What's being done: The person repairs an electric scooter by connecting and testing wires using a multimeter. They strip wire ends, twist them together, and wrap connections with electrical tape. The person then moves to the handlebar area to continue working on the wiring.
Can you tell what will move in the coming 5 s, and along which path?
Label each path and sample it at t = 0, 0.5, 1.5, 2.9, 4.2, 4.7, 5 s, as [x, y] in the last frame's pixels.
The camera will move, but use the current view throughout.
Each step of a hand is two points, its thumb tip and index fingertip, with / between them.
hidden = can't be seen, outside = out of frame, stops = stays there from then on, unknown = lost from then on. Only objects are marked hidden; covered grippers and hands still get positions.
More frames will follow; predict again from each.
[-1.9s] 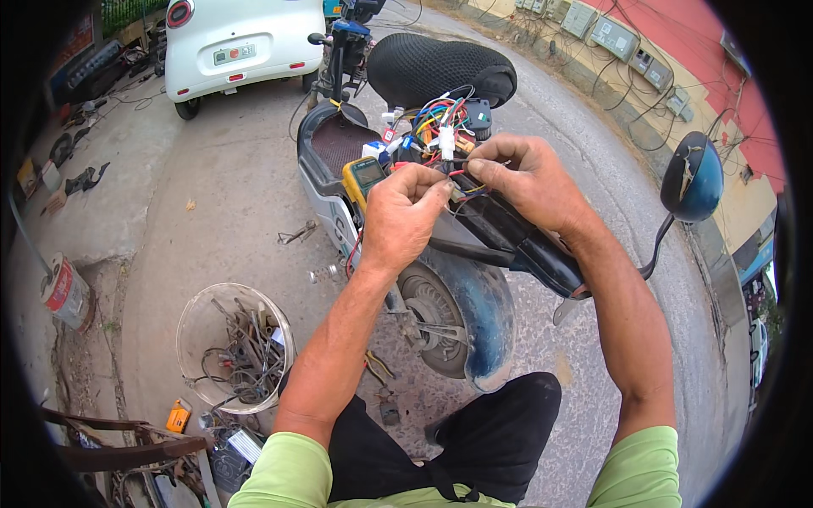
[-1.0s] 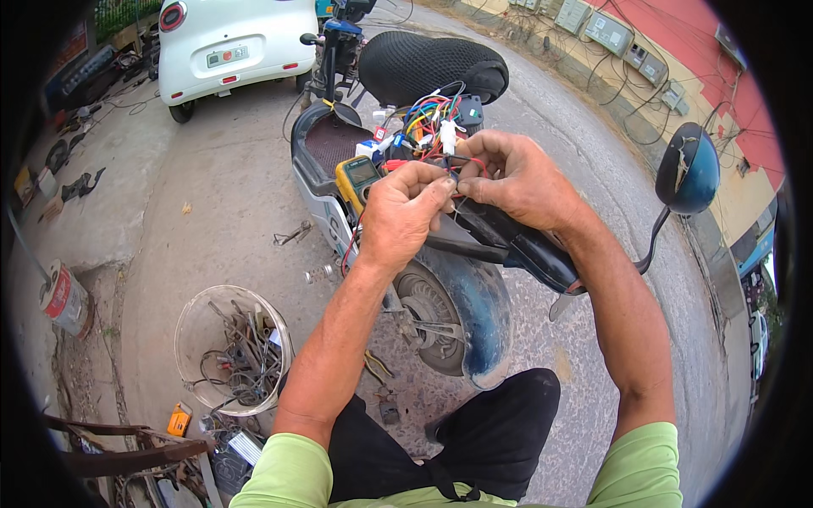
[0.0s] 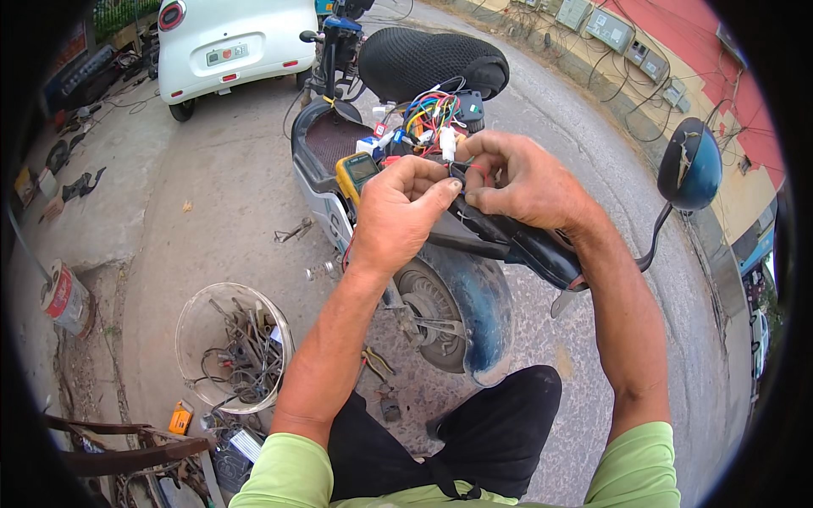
multicolored wiring harness with white connectors: [445, 141] [446, 143] [449, 136] [452, 132] [454, 127] stops
left hand: [450, 181]/[445, 176] [457, 187]/[447, 190] [426, 177]/[426, 181] [441, 234]/[454, 225] [459, 203]/[465, 186] [453, 199]/[457, 186] [448, 194]/[453, 179]
right hand: [480, 199]/[462, 165] [480, 201]/[462, 166] [495, 129]/[482, 123] [518, 106]/[506, 106] [497, 121]/[485, 124] [498, 123]/[486, 120] [502, 135]/[481, 121]

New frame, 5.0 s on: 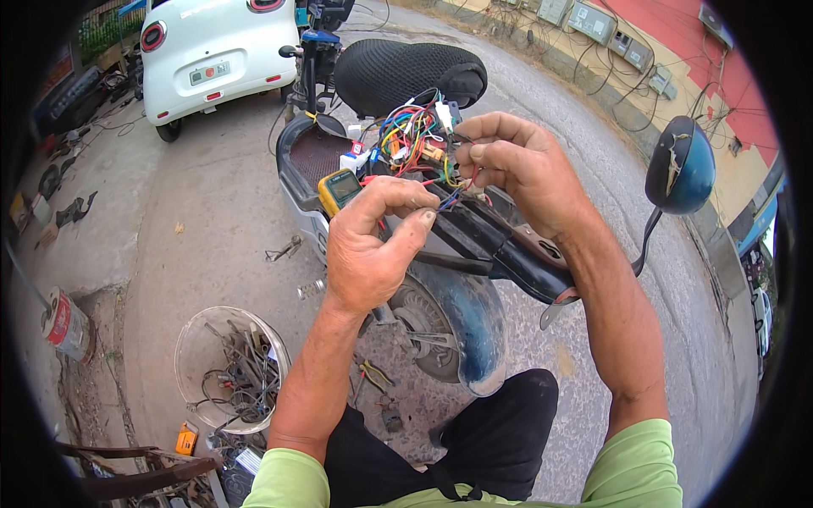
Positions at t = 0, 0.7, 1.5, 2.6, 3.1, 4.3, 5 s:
multicolored wiring harness with white connectors: [426, 142] [426, 142] [423, 146] [416, 158] stops
left hand: [424, 215]/[427, 200] [422, 216]/[426, 204] [417, 206]/[421, 195] [408, 198]/[402, 186] [414, 199]/[409, 190] [418, 205]/[413, 194] [416, 200]/[416, 193]
right hand: [477, 149]/[456, 135] [478, 146]/[461, 134] [460, 168]/[449, 152] [430, 195]/[434, 191] [434, 207]/[433, 182] [437, 200]/[430, 153] [435, 201]/[428, 153]

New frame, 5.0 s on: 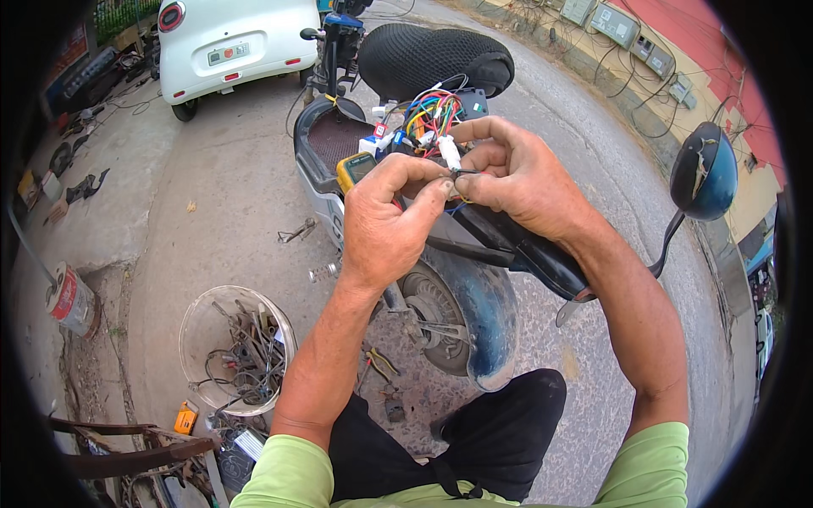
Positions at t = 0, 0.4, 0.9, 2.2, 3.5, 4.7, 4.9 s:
left hand: [441, 184]/[442, 177] [443, 188]/[443, 181] [441, 192]/[442, 181] [430, 179]/[447, 202] [428, 179]/[443, 194] [424, 173]/[433, 187] [429, 189]/[428, 174]

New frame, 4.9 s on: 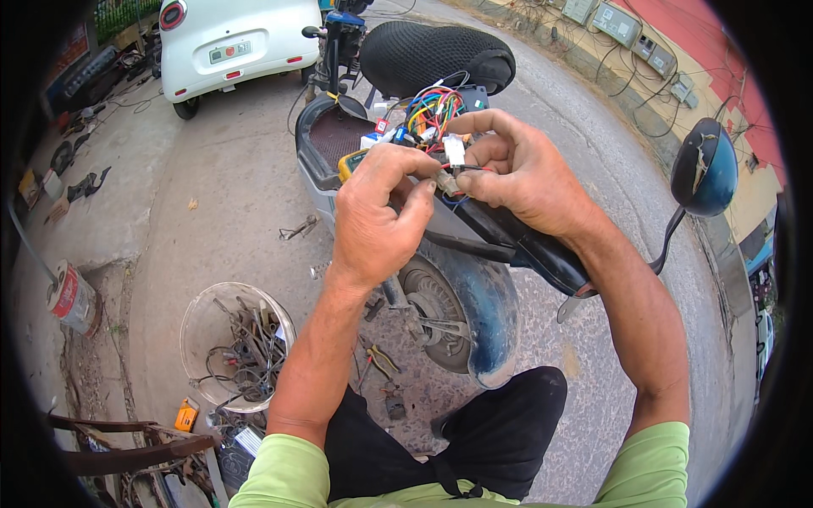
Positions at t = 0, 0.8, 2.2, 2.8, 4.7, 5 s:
multicolored wiring harness with white connectors: [446, 141] [446, 142] [440, 139] [428, 138] [431, 138] [419, 133]
left hand: [430, 184]/[429, 169] [437, 180]/[436, 178] [422, 178]/[424, 174] [382, 160]/[385, 161] [376, 158]/[383, 157] [368, 154]/[377, 155]
right hand: [463, 184]/[454, 132] [493, 150]/[479, 113] [476, 126]/[479, 151] [565, 74]/[531, 75] [737, 280]/[737, 294] [670, 161]/[661, 158]

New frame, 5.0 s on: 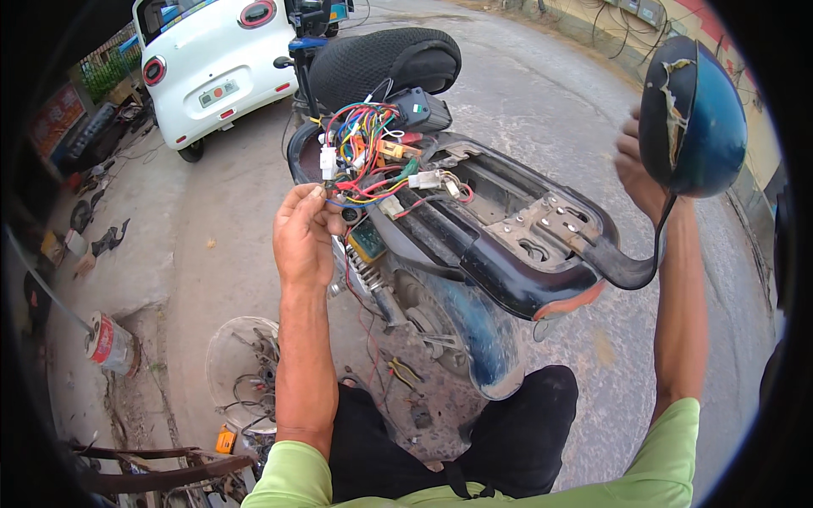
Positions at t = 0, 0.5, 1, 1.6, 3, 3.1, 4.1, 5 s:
multicolored wiring harness with white connectors: [363, 156] [360, 157] [362, 155] [368, 153] [370, 137] [371, 138] [378, 134] [374, 124]
left hand: [316, 190]/[325, 189] [308, 188]/[318, 186] [313, 184]/[322, 182] [320, 179]/[328, 179] [405, 202]/[416, 170] [405, 202]/[417, 170] [403, 193]/[417, 167] [410, 177]/[415, 162]
right hand: [662, 117]/[652, 115] [448, 190]/[442, 172] [456, 182]/[449, 179] [451, 179]/[446, 183] [447, 188]/[443, 184] [447, 188]/[443, 185] [449, 187]/[451, 180] [453, 172]/[447, 172]

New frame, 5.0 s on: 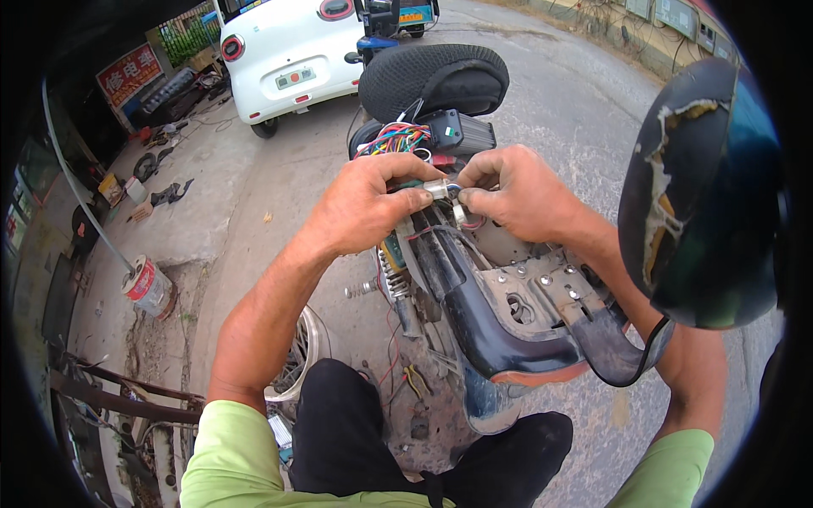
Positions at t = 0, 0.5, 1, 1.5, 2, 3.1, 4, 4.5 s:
multicolored wiring harness with white connectors: [399, 142] [402, 145] [402, 148] [401, 151] [395, 180] [394, 184] [396, 186] [401, 186]
left hand: [426, 200]/[436, 185] [422, 206]/[441, 184] [422, 199]/[441, 180] [408, 218]/[420, 174] [372, 242]/[364, 218] [375, 270]/[380, 256] [356, 240]/[367, 233] [387, 244]/[375, 227]
right hand: [471, 201]/[468, 200] [466, 205]/[458, 205] [464, 206]/[456, 203] [473, 205]/[470, 205] [485, 212]/[479, 207] [479, 201]/[476, 197] stops

